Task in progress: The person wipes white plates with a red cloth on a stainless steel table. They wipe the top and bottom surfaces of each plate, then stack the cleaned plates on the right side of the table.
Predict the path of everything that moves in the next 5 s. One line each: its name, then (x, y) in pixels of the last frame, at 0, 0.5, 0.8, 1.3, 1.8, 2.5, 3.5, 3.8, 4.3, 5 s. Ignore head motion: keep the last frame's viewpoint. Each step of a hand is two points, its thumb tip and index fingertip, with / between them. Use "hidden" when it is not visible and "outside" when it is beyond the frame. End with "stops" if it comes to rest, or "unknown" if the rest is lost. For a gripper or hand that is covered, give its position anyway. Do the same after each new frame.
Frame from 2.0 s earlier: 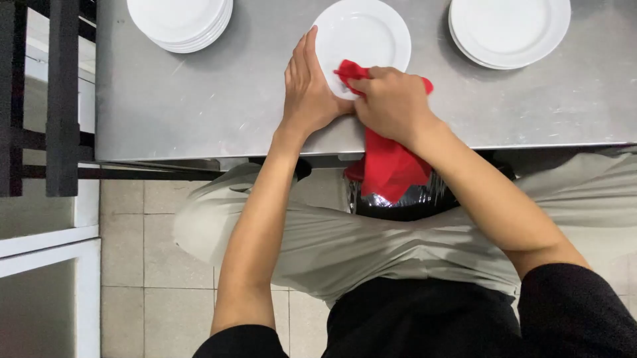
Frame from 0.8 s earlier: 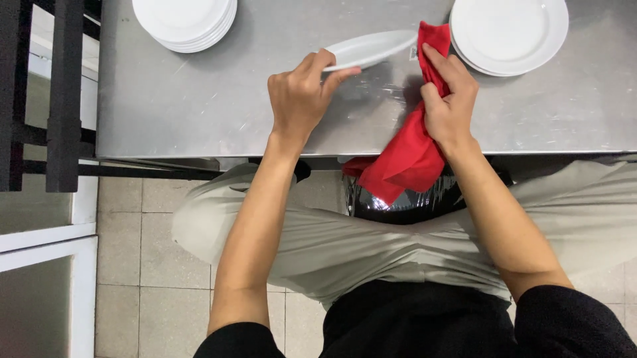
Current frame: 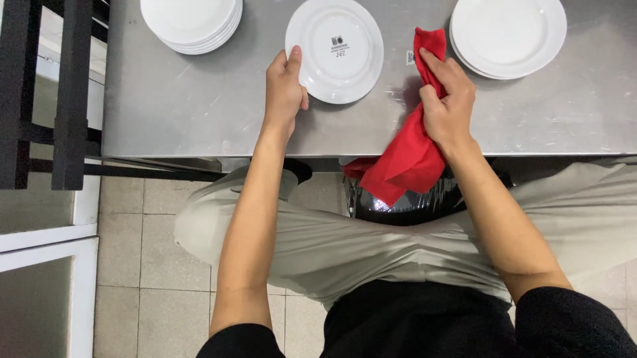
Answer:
red cloth: (410, 149) (392, 141) (367, 153) (385, 143) (377, 154) (376, 158) (388, 135) (356, 152) (375, 152) (351, 156)
white plate: (334, 50) (362, 70) (357, 71) (363, 81) (358, 73) (356, 73) (356, 73) (356, 70) stops
left hand: (294, 47)/(308, 64) (324, 64)/(308, 88) (321, 64)/(310, 91) (326, 68)/(310, 92) (319, 63)/(307, 87) (317, 63)/(311, 87) (320, 65)/(305, 86) (299, 91)/(304, 87) (305, 67)/(320, 77) (300, 74)/(310, 76)
right hand: (428, 88)/(421, 52) (390, 62)/(384, 34) (338, 78)/(330, 55) (385, 75)/(378, 57) (374, 100)/(364, 88) (370, 97)/(362, 87) (381, 52)/(379, 49) (307, 68)/(315, 71) (371, 113)/(356, 87) (319, 94)/(309, 78)

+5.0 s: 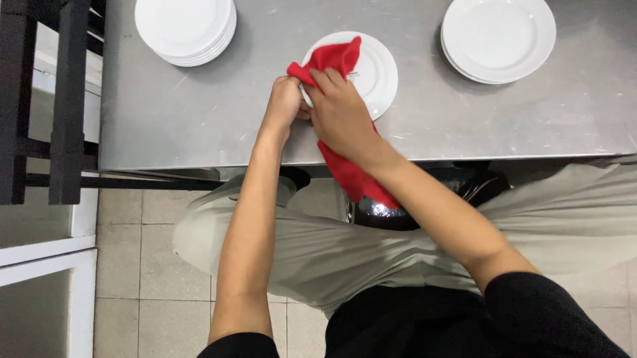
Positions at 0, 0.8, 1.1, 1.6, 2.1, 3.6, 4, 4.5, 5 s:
red cloth: (350, 164) (353, 159) (365, 164) (357, 151) (410, 167) (458, 144) (444, 144) (405, 131) (395, 134)
white plate: (349, 78) (347, 74) (349, 71) (348, 77) (352, 74) (506, 35) (501, 33) stops
left hand: (298, 84)/(308, 86) (300, 91)/(305, 95) (301, 68)/(312, 89) (301, 74)/(308, 94) (326, 76)/(322, 66) (478, 66)/(463, 73) (399, 67)/(415, 34) unknown
right hand: (317, 103)/(307, 89) (300, 75)/(291, 61) (360, 103)/(344, 73) (317, 71)/(299, 64) (397, 124)/(378, 109) (469, 110)/(467, 81) (467, 104)/(465, 75) (409, 81)/(408, 48) (401, 89)/(401, 61)

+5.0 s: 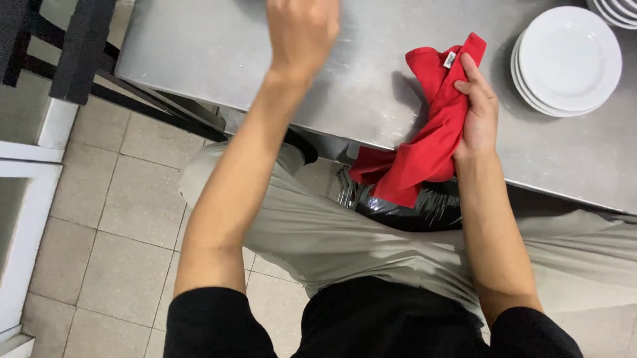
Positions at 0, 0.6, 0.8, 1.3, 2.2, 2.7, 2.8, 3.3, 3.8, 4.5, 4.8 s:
red cloth: (433, 127) (438, 130) (439, 132) (387, 155) (385, 158) (385, 133) (383, 132) (404, 126) (392, 148) (389, 150) (401, 139)
white plate: hidden (410, 48) (409, 57) (402, 63) (401, 62) (397, 69) (397, 62) (399, 62) (400, 71) (398, 63) (398, 62)
right hand: (458, 84)/(464, 56) (480, 82)/(492, 56) (488, 81)/(503, 51) (373, 76)/(375, 42) (392, 75)/(388, 48) (380, 43)/(367, 14) (370, 43)/(356, 10) (407, 23)/(407, 7) (385, 64)/(379, 40) (393, 97)/(385, 69) (412, 67)/(411, 38)

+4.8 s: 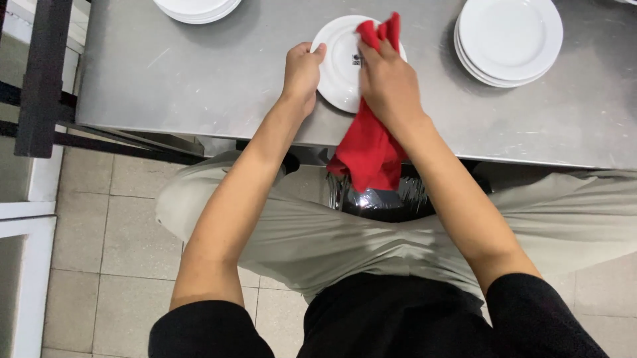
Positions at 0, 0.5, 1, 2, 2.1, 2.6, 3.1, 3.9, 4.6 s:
red cloth: (370, 139) (366, 151) (354, 155) (364, 148) (367, 142) (354, 132) (366, 152) (352, 158) (367, 124)
white plate: (358, 64) (360, 67) (358, 65) (361, 66) (360, 64) (358, 60) (355, 53) (355, 49) (351, 49)
left hand: (323, 45)/(329, 55) (324, 47)/(332, 54) (321, 49)/(328, 53) (307, 53)/(316, 55) (309, 54)/(310, 58) (306, 49)/(307, 53) (294, 37)/(316, 39) (272, 26)/(324, 36) (301, 41)/(314, 37)
right hand: (367, 68)/(360, 41) (370, 90)/(363, 65) (351, 97)/(331, 71) (365, 80)/(356, 47) (372, 64)/(366, 33) (325, 47)/(308, 20) (368, 92)/(356, 59) (320, 89)/(303, 67) (351, 32)/(334, 14)

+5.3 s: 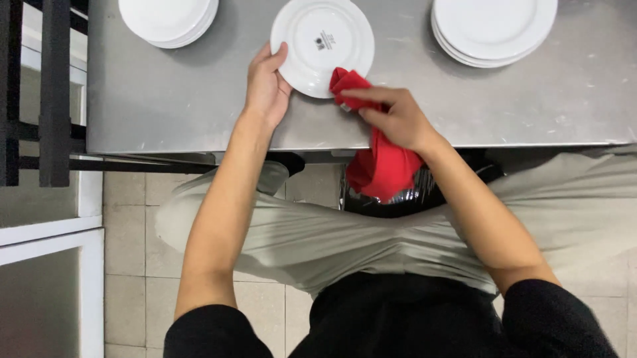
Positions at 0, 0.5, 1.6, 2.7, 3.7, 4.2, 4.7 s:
red cloth: (383, 157) (404, 137) (479, 99) (381, 114) (350, 123) (365, 126) (356, 129)
white plate: (322, 46) outside outside (469, 12) stops
white plate: (166, 7) (166, 7) (166, 7) (144, 35) (264, 42) (333, 46) (330, 56)
left hand: (285, 47)/(291, 36) (362, 14)/outside (463, 41)/(492, 24) (209, 45)/(208, 22) (261, 34)/(251, 35) (289, 13)/(274, 28) (287, 37)/(291, 25)
right hand: (361, 112)/(341, 93) (415, 97)/(393, 86) (524, 49)/(511, 22) (404, 60)/(381, 43) (358, 58)/(339, 43) (391, 56)/(405, 14) (362, 66)/(380, 17)

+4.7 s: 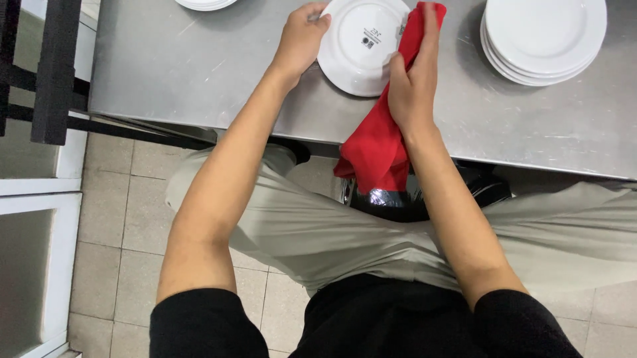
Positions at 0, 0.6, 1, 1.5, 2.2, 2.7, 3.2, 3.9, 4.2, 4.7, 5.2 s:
red cloth: (383, 124) (358, 136) (374, 139) (360, 149) (354, 122) (347, 122) (371, 113) (372, 114) (371, 108) (343, 112) (364, 105)
white plate: (366, 44) (359, 44) (356, 52) (355, 46) (351, 47) (351, 47) (353, 47) (352, 44) (352, 41) (350, 38) (347, 32)
left hand: (326, 16)/(330, 4) (325, 21)/(336, 22) (328, 19)/(337, 26) (321, 15)/(332, 16) (325, 13)/(330, 28) (320, 16)/(333, 21) (322, 11)/(331, 10) (319, 11)/(329, 9) (317, 9)/(324, 6) (304, 30)/(334, 19) (305, 16)/(328, 7)
right hand: (401, 59)/(432, 10) (321, 44)/(339, 10) (358, 58)/(361, 33) (326, 76)/(324, 55) (323, 31)/outside (343, 51)/(343, 19) (379, 61)/(375, 40) (380, 62)/(377, 45) (372, 21)/(366, 4) (344, 85)/(336, 68) (356, 16)/(360, 21)

